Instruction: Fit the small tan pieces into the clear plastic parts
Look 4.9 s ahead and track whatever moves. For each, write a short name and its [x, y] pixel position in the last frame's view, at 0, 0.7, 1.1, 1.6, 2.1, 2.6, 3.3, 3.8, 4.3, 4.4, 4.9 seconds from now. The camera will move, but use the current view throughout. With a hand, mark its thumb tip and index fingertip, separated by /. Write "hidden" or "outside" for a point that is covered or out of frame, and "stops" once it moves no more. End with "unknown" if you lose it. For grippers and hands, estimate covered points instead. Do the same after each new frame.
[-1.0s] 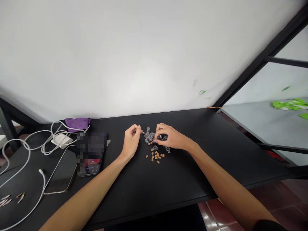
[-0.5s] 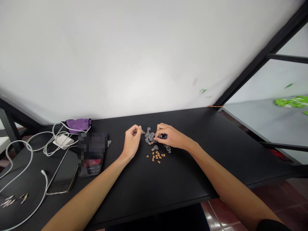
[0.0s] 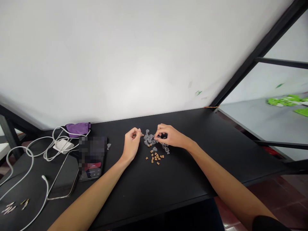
clear plastic part: hidden [168, 151] [168, 150] [154, 141] [147, 132] [144, 133] [147, 134] [149, 136] stops
small tan piece: hidden hidden hidden hidden hidden [152, 151] [151, 134] [151, 136] stops
left hand: [142, 128]/[141, 137] [148, 132]/[146, 138] [146, 130]/[144, 137] [154, 140]/[154, 138] [149, 133]/[146, 131] [146, 131]/[142, 132] [150, 135]/[147, 133] [152, 138]/[148, 137] [153, 138]/[150, 139] [153, 138]/[150, 138] [153, 138]/[153, 135]
right hand: [155, 139]/[156, 140] [162, 139]/[164, 140] [170, 154]/[166, 152] [158, 142]/[155, 140] [154, 139]/[154, 137] [153, 153]/[153, 152] [153, 136]/[153, 135] [152, 137]/[152, 136] [152, 139]/[153, 137] [151, 138]/[153, 137] [152, 141]/[154, 137]

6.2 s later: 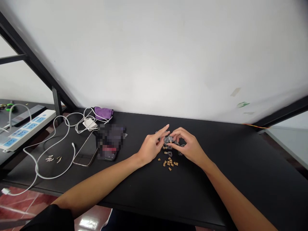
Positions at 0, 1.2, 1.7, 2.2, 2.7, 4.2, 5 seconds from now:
clear plastic part: hidden hidden hidden hidden [182, 154] [171, 148] [169, 150]
left hand: [164, 139]/[168, 124] [167, 155]/[172, 155] [169, 155]/[172, 153] [168, 154]/[168, 152] [166, 151]/[167, 154] [170, 153]/[169, 147] [169, 154]/[169, 148]
right hand: [169, 142]/[170, 137] [175, 146]/[171, 142] [173, 148]/[169, 144] [178, 157]/[182, 158] [184, 159]/[182, 157] [177, 150]/[176, 148] [173, 154]/[173, 152]

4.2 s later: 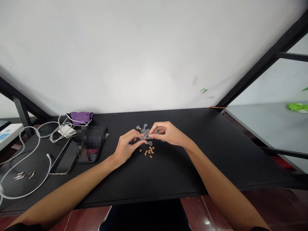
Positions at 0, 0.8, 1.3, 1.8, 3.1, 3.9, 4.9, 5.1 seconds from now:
left hand: [146, 142]/[145, 137] [146, 143]/[146, 138] [145, 141]/[147, 131] [146, 142]/[147, 137] [144, 140]/[147, 140] stops
right hand: [150, 137]/[152, 136] [147, 142]/[149, 140] [146, 144]/[144, 141] [146, 142]/[145, 143] [160, 132]/[162, 134] [159, 138]/[161, 140] [164, 143]/[166, 141] [160, 144]/[162, 143]

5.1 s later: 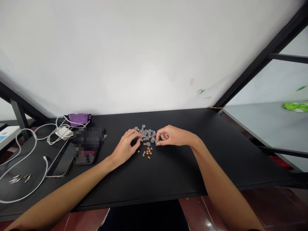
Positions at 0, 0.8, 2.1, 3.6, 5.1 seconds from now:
clear plastic part: [157, 142] [134, 129] [139, 134] [138, 138] hidden
left hand: [141, 139]/[144, 139] [134, 129]/[135, 129] [139, 136]/[141, 131] [139, 138]/[143, 134] [142, 142]/[146, 143]
right hand: [157, 145]/[159, 144] [140, 145]/[141, 145] [143, 135]/[141, 135] [141, 140]/[138, 141] [157, 131]/[159, 133]

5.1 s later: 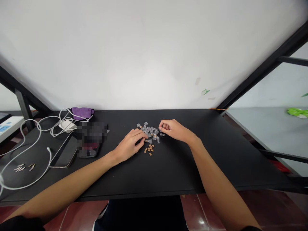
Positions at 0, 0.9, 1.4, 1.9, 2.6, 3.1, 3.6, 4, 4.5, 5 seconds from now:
clear plastic part: hidden [162, 135] [162, 134] [156, 136] [143, 135] [143, 135] [145, 137] stops
small tan piece: hidden hidden hidden hidden [152, 146] [153, 146] [149, 132] [147, 134] stops
left hand: [145, 138]/[149, 140] [147, 143]/[151, 143] [147, 142]/[149, 142] [148, 143]/[151, 136] [143, 136]/[144, 135] [143, 136]/[144, 135] [146, 140]/[145, 138] [147, 140]/[144, 140] stops
right hand: [160, 128]/[161, 131] [160, 130]/[163, 132] [164, 137]/[167, 136] [159, 137]/[160, 137] [155, 148]/[154, 145] [154, 147]/[155, 147] [151, 134]/[151, 133] [148, 136]/[149, 136] stops

